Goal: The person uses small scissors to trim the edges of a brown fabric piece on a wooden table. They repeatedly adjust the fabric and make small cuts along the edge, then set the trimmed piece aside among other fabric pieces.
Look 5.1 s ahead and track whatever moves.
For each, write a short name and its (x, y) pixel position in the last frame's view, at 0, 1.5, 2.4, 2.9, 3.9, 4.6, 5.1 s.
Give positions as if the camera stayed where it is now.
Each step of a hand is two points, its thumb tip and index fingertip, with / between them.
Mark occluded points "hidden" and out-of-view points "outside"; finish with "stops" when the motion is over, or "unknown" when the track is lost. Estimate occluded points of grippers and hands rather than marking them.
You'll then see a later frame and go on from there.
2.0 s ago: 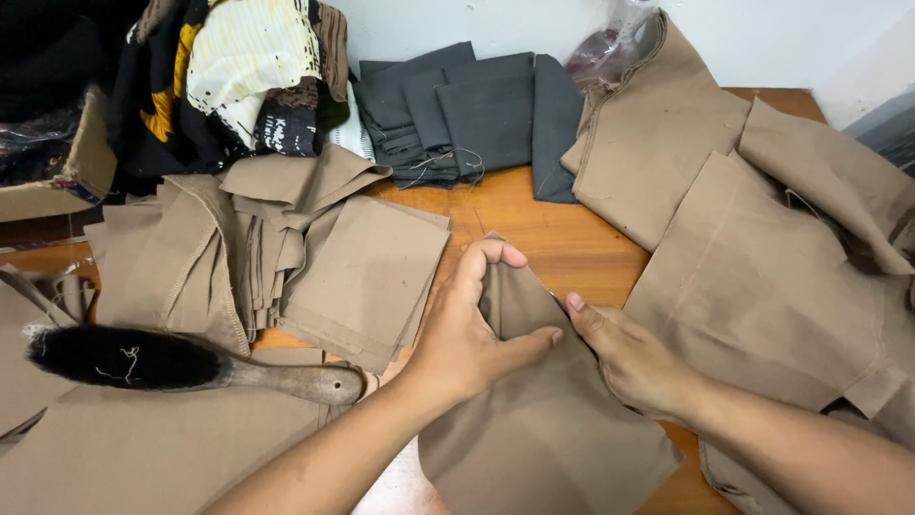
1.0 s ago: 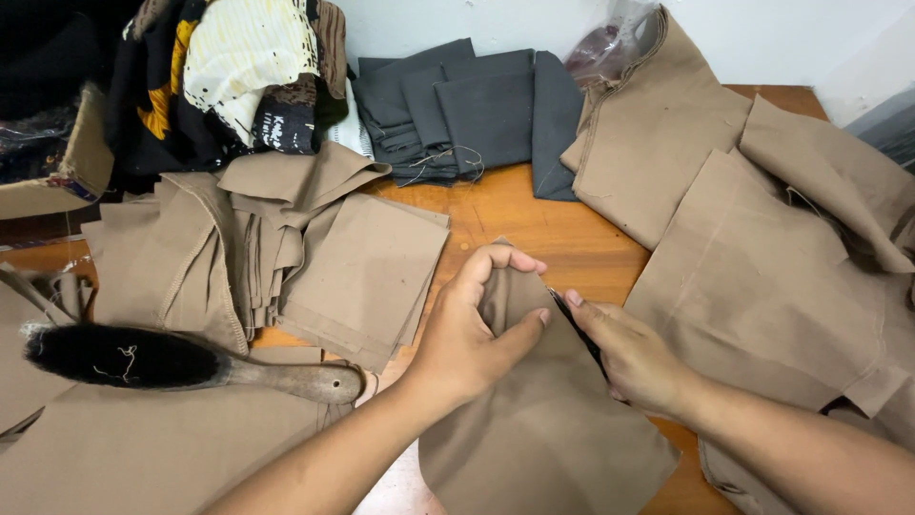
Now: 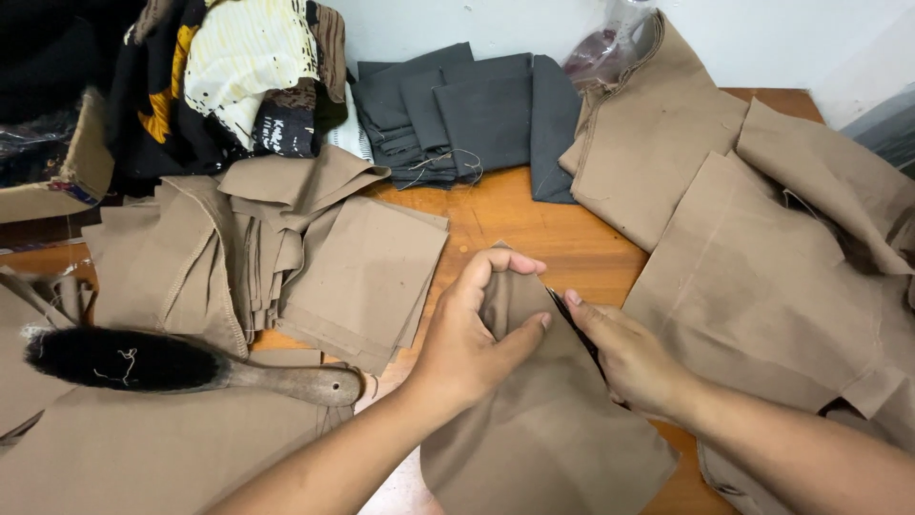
right hand: (585, 293)/(559, 356) (562, 280)/(526, 340) (560, 280)/(539, 343) (572, 297)/(536, 347) (570, 293)/(532, 344) (582, 299)/(548, 345) (580, 297)/(547, 346)

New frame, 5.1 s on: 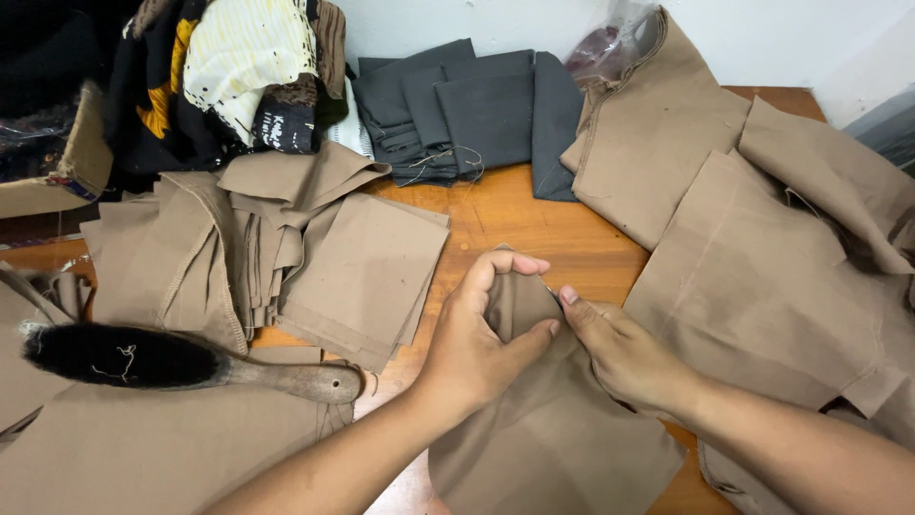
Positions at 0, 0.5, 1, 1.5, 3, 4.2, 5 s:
left hand: (552, 326)/(534, 272) (538, 308)/(541, 275) (541, 304)/(503, 234) (545, 307)/(508, 258) (548, 306)/(510, 259) (551, 319)/(515, 265) (553, 321)/(516, 268)
right hand: (581, 295)/(548, 344) (575, 289)/(546, 344) (569, 280)/(538, 334) (566, 283)/(540, 348) (567, 284)/(546, 350) (569, 279)/(582, 343) (566, 281)/(547, 350)

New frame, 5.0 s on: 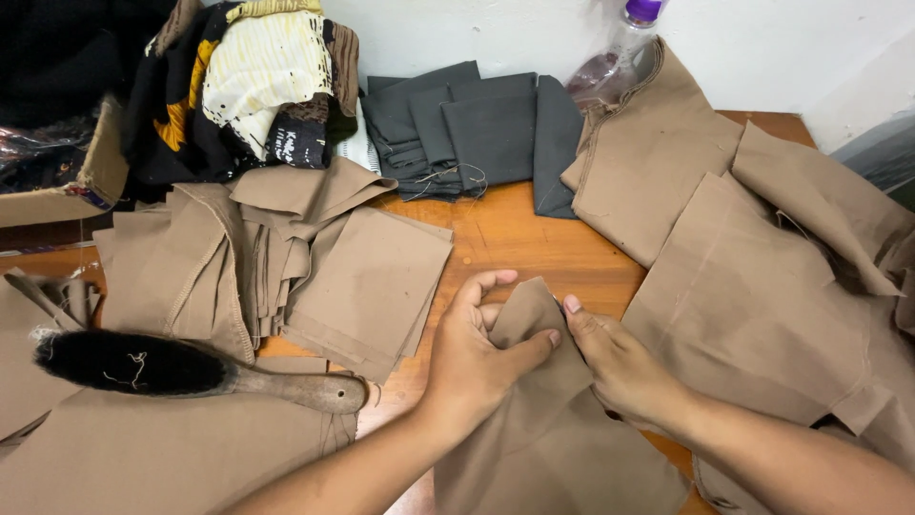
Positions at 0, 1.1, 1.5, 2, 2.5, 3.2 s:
small black scissors: (575, 336) (579, 348) stops
left hand: (555, 336)/(519, 283) (526, 299)/(534, 311) (544, 312)/(550, 328) (547, 316)/(557, 335) (549, 317)/(559, 324) (549, 319)/(560, 323)
right hand: (567, 297)/(548, 364) (575, 312)/(536, 353) (574, 308)/(580, 374) (572, 305)/(584, 372) (571, 304)/(571, 367) (572, 304)/(558, 369)

